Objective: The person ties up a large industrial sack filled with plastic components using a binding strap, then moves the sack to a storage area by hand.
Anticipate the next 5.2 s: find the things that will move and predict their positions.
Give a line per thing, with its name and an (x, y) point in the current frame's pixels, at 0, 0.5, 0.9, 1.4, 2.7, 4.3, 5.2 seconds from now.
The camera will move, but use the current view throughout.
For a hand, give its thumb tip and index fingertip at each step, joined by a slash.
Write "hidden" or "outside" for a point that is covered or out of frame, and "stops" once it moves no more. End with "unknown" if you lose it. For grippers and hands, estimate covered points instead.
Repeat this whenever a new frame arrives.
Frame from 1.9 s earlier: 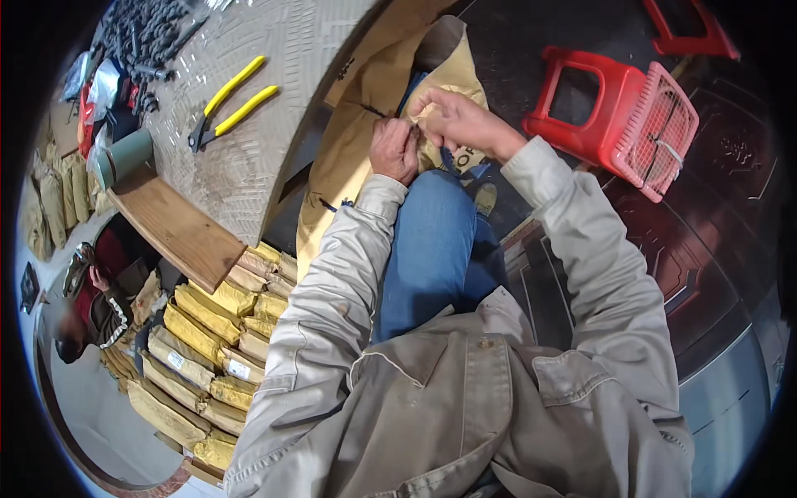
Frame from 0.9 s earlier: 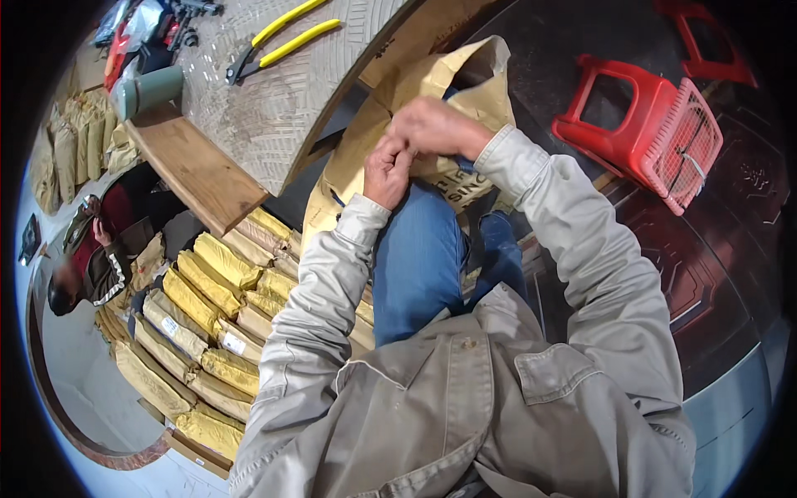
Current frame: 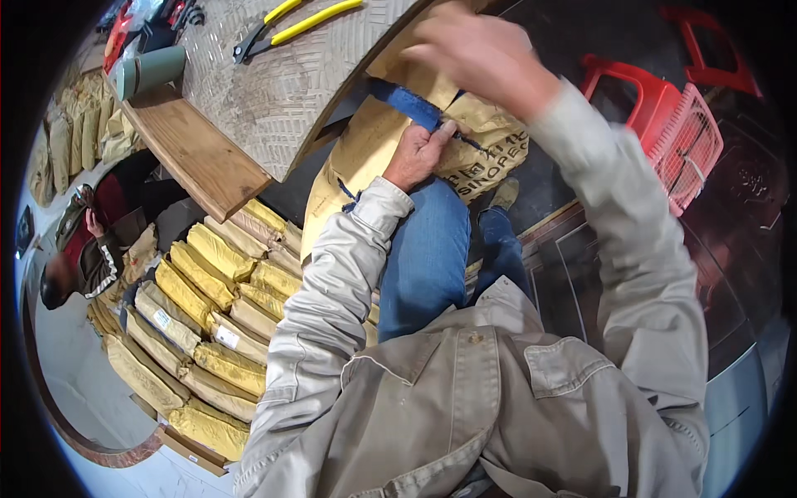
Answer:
large tan paper sack: (398, 137) (428, 134) stops
blue binding strap: (421, 112) (431, 108) (436, 107) (428, 115) (430, 105) (420, 102) (488, 97)
left hand: (455, 127)/(466, 137) (454, 120)/(448, 146) (453, 117)/(443, 123) (434, 130)/(446, 120) (414, 94)/(407, 100) (374, 80)/(376, 83) (491, 90)/(481, 86)
right hand: (422, 55)/(422, 34) (466, 135)/(471, 126) (476, 121)/(478, 123) (464, 118)/(466, 113) (482, 128)/(482, 125) (472, 133)/(475, 143) (464, 103)/(459, 107)

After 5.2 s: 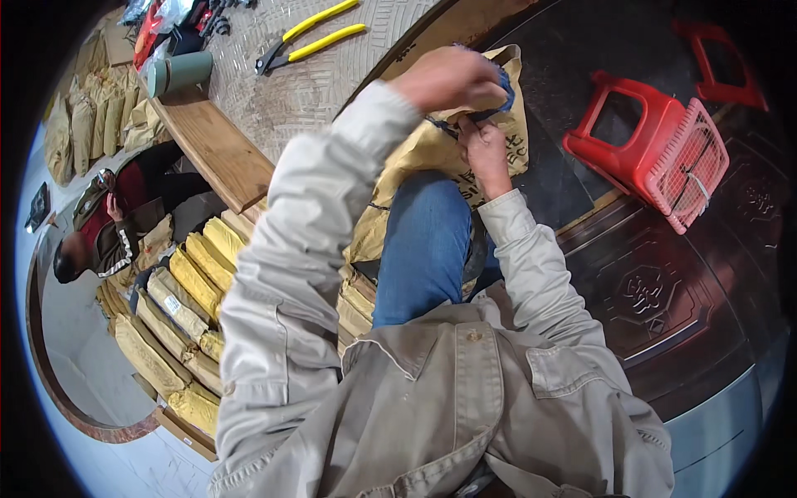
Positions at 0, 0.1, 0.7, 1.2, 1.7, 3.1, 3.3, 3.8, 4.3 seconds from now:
blue binding strap: (479, 115) (479, 111) (468, 96) (457, 125) (449, 140) (443, 126) stops
left hand: (481, 108)/(473, 103) (460, 117)/(459, 115) (442, 124)/(446, 123) (440, 121)/(443, 127) (439, 128)/(443, 125) (434, 119)/(430, 114) unknown
right hand: (459, 120)/(454, 124) (459, 117)/(455, 123) (459, 98)/(456, 100) (462, 148)/(469, 142) (526, 176)/(527, 166) (449, 108)/(450, 102) (449, 113)/(449, 107) stops

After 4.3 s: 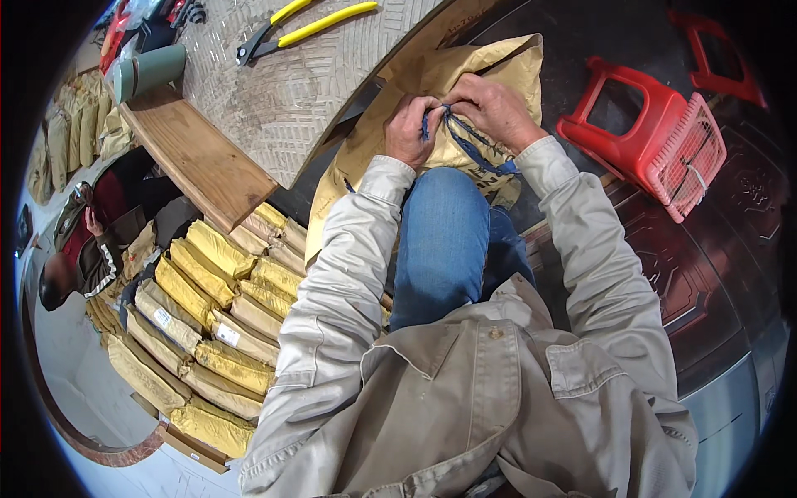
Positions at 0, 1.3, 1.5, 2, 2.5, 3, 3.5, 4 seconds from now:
large tan paper sack: (438, 139) (438, 139) (438, 139) (438, 139) (438, 139) (440, 153) (423, 168) (432, 154)
blue binding strap: (450, 117) (450, 109) (454, 109) (452, 111) (458, 101) (460, 97) (476, 109) (490, 96)
left hand: (440, 110)/(435, 104) (444, 113)/(437, 109) (446, 117)/(440, 114) (439, 122)/(433, 119) (332, 265)/(317, 267) (312, 243)/(328, 216) (286, 261)/(289, 229) (333, 229)/(328, 209)
right hand: (455, 108)/(452, 98) (463, 89)/(474, 82) (477, 76)/(480, 75) (490, 69)/(487, 64) (540, 67)/(549, 49) (520, 36)/(512, 34) (554, 40)/(536, 38) (559, 29)/(528, 27)

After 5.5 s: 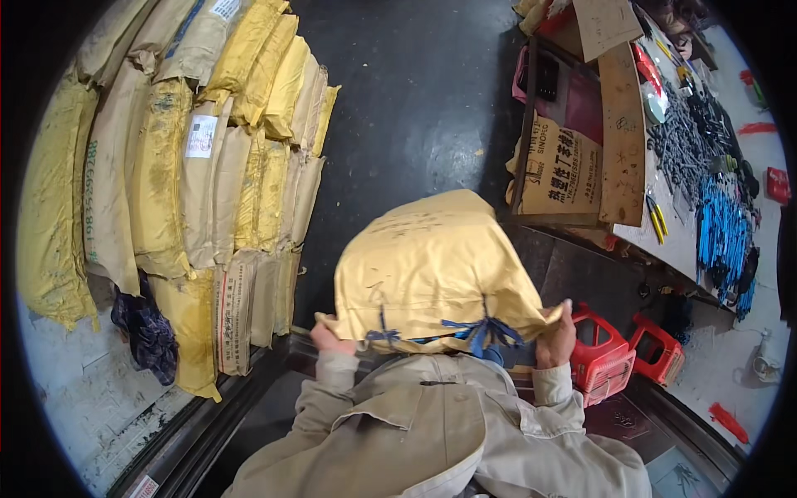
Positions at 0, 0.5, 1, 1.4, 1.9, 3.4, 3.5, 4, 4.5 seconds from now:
large tan paper sack: (433, 274) (374, 246) (365, 170) (377, 77) (413, 14) outside outside outside outside
blue binding strap: (486, 327) (440, 250) (426, 160) (440, 77) (441, 22) outside outside outside outside
left hand: (323, 314)/(330, 316) (300, 367)/(307, 348) (305, 288)/(308, 270) (279, 130)/(287, 121) outside outside outside outside (434, 23)/(429, 34)
right hand: (569, 305)/(551, 310) (492, 164)/(479, 179) (455, 79)/(446, 93) (488, 36)/(473, 42) (493, 19)/(476, 17) outside outside outside outside

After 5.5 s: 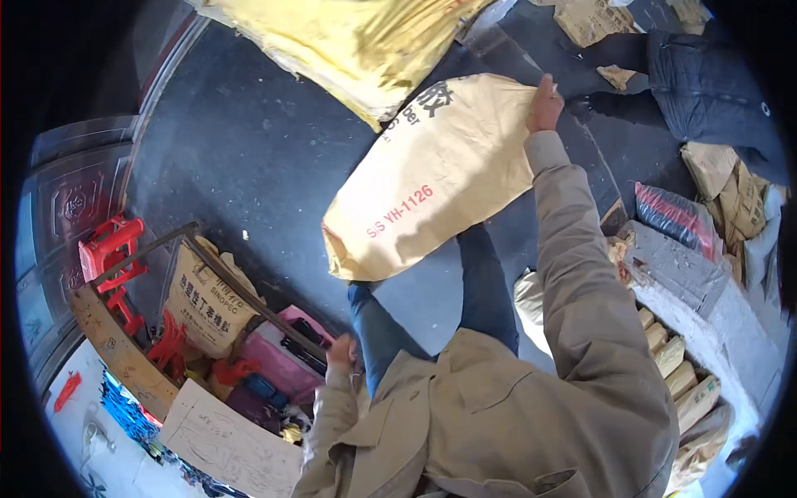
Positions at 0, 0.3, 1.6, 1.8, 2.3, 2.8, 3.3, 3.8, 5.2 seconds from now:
large tan paper sack: (430, 174) (436, 151) (449, 156) (458, 156) (444, 163) (469, 128) (481, 104) (488, 96) (480, 89)
left hand: (347, 351)/(344, 350) (374, 382)/(376, 378) (354, 282)/(357, 282) (353, 280)/(357, 270) (362, 276)/(363, 268) (395, 216)/(389, 214) (387, 188)/(379, 189) (468, 64)/(452, 50) (465, 81)/(453, 61)
right hand: (538, 71)/(524, 82) (532, 69)/(542, 75) (520, 42)/(506, 48) (520, 43)/(513, 55) (521, 47)/(522, 58) (549, 22)/(550, 30) (566, 17)/(561, 19) (529, 22)/(529, 9) (560, 52)/(557, 41)

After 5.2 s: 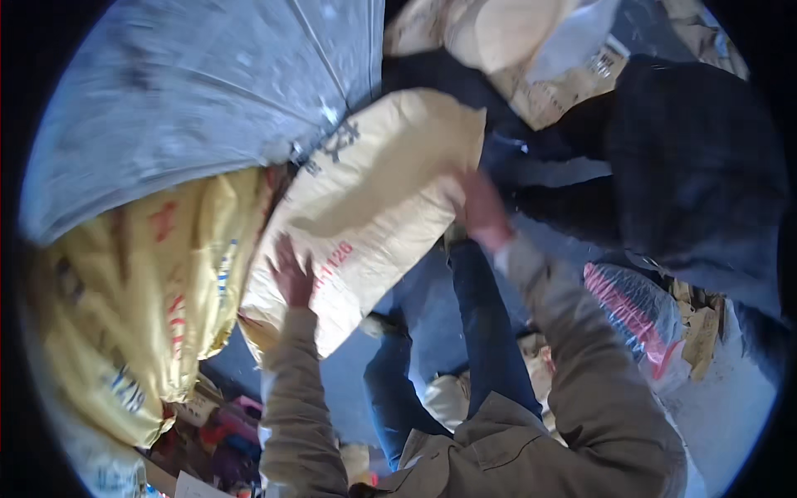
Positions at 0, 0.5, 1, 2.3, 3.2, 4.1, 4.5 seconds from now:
large tan paper sack: (367, 212) (354, 198) (354, 198) (354, 198) (354, 198) hidden hidden
left hand: (312, 259)/(290, 240) (355, 406)/(346, 388) (390, 427)/(381, 412) (467, 434)/(460, 436) (320, 484)/(328, 474) outside (170, 489)/(167, 481)
right hand: (447, 195)/(447, 167) (495, 365)/(493, 349) (456, 365)/(443, 347) (368, 421)/(369, 414) (272, 437)/(278, 432) outside (161, 487)/(158, 477)

